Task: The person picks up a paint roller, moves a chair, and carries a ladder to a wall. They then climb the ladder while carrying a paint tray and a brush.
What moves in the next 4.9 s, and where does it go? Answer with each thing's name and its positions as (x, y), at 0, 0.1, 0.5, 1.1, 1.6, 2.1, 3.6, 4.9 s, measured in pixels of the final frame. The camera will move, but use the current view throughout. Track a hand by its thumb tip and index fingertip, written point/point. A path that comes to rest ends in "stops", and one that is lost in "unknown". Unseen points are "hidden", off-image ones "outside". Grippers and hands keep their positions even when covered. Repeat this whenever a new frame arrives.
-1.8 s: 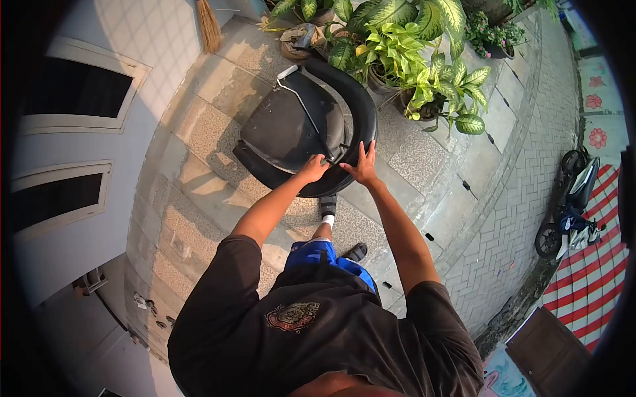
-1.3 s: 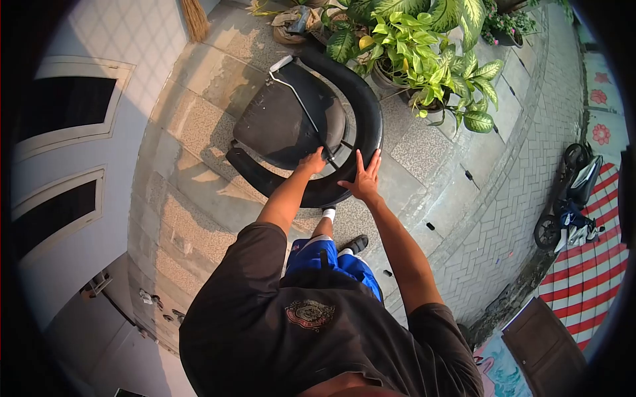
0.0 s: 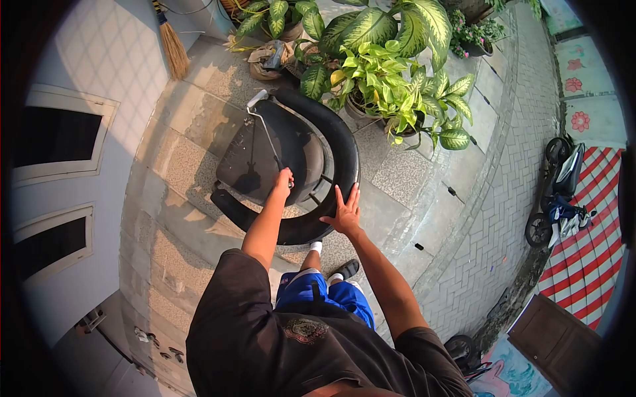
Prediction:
long-handled white paint roller: (269, 140) (263, 136) (246, 121) (512, 255) (545, 289) (549, 248) (571, 145) (577, 109)
left hand: (290, 173)/(289, 171) (286, 172)/(283, 168) (291, 188)/(284, 182) (441, 295)/(444, 288) (475, 302)/(474, 296) (514, 251)/(515, 246) (555, 91)/(551, 84) (563, 75)/(561, 67)
right hand: (322, 221)/(339, 185) (323, 221)/(339, 185) (328, 220)/(343, 188) (442, 289)/(441, 270) (487, 299)/(488, 290) (499, 278)/(496, 275) (541, 188)/(537, 188) (555, 152)/(555, 156)

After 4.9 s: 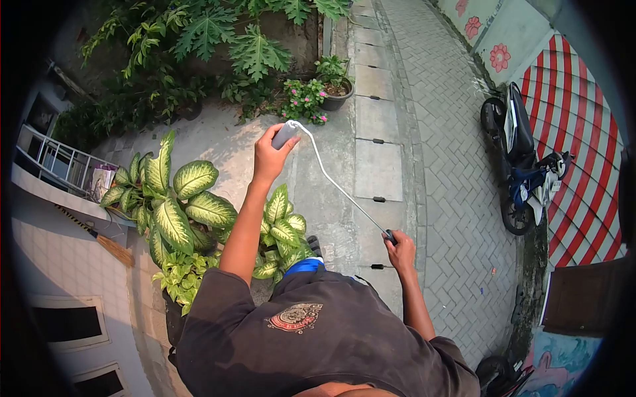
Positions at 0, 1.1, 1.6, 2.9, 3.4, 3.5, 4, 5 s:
long-handled white paint roller: (334, 183) (288, 119) (310, 89) (274, 74) (224, 78) (217, 81) (198, 82) (182, 70)
left hand: (295, 137)/(287, 127) (244, 91)/(239, 87) (270, 61)/(264, 57) (238, 53)/(235, 50) (189, 68)/(187, 67) (181, 73)/(179, 72) (163, 78)/(162, 79) (153, 69)/(150, 69)
right hand: (386, 236)/(392, 238) (349, 157)/(356, 158) (362, 125)/(367, 126) (325, 103)/(328, 101) (277, 89)/(279, 87) (268, 89)/(270, 87) (247, 83)/(250, 82) (225, 66)/(224, 67)

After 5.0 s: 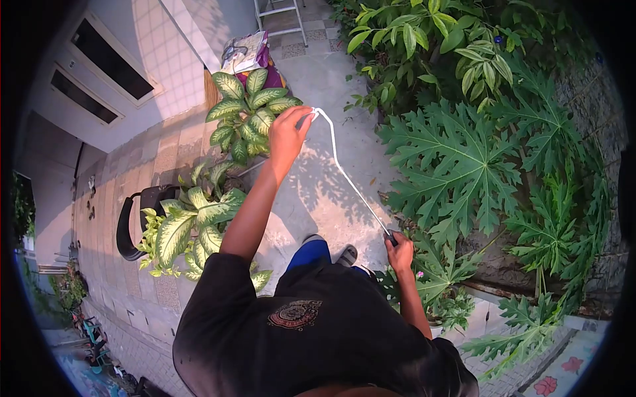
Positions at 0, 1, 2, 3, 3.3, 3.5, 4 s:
long-handled white paint roller: (345, 175) (295, 97) (307, 52) (315, 30) (307, 36) (301, 33) (296, 15)
left hand: (312, 117)/(309, 108) (258, 66)/(256, 64) (274, 28)/(274, 27) (288, 9)/(287, 8) outside/(273, 1) (264, 1)/(264, 4) (268, 2)/outside
right hand: (386, 240)/(389, 233) (349, 145)/(352, 140) (357, 88)/(359, 85) (352, 61)/(354, 59) (337, 51)/(340, 50) (329, 47)/(332, 46) (320, 42)/(322, 43)

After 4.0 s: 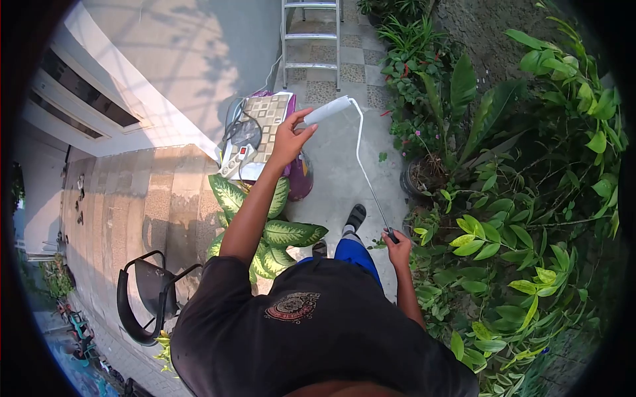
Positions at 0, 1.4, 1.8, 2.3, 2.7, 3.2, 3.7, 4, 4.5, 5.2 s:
long-handled white paint roller: (362, 169) (376, 67) (355, 33) (344, 26) (347, 7) (336, 2) outside (280, 1) (241, 33) hidden
left hand: (314, 124)/(312, 109) (336, 24)/(336, 27) (317, 4)/(318, 5) (307, 2)/(308, 3) outside outside outside outside (219, 1)/(203, 3) outside
right hand: (384, 234)/(386, 231) (399, 124)/(400, 130) (379, 85)/(382, 92) (372, 70)/(376, 77) (378, 49)/(382, 55) (369, 41)/(369, 45) (340, 31)/(340, 33) (321, 32)/(320, 33) (293, 32)/(292, 35) outside

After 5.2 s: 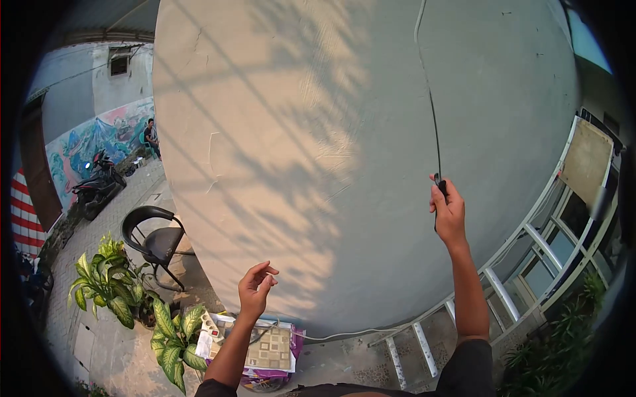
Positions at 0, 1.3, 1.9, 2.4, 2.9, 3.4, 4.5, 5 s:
long-handled white paint roller: (430, 99) (463, 39) (443, 36) (463, 106) stops
left hand: (271, 277)/(268, 263) (283, 288)/(283, 282) unknown
right hand: (435, 185)/(430, 179) (456, 70)/(457, 76) (437, 78)/(441, 65) (423, 159)/(436, 137) (354, 361)/(363, 343) (423, 360)/(429, 347) (541, 293)/(551, 290) (542, 293)/(551, 291)

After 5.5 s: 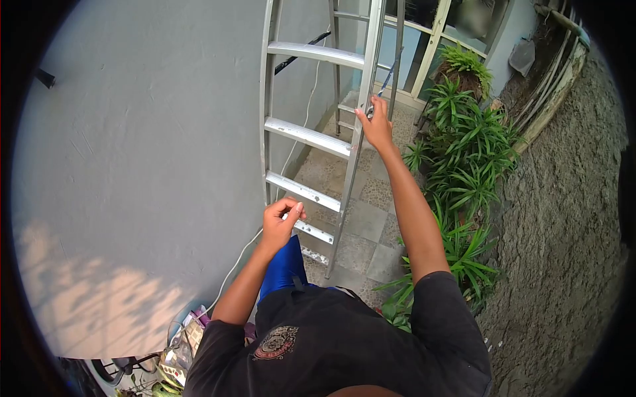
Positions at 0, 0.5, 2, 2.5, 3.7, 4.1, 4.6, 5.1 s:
left hand: (299, 205)/(300, 211) (292, 190)/(294, 197) (264, 98)/(267, 105) (258, 64)/(259, 68) (272, 45)/(274, 47) (273, 46)/(275, 47) (276, 41)/(276, 48) (277, 11)/(282, 22)
right hand: (357, 110)/(372, 99) (355, 115)/(372, 98) (360, 63)/(371, 58) (367, 74)/(385, 73) (362, 76)/(374, 70) (359, 71)/(367, 65) (361, 17)/(385, 9) (367, 18)/(382, 11)

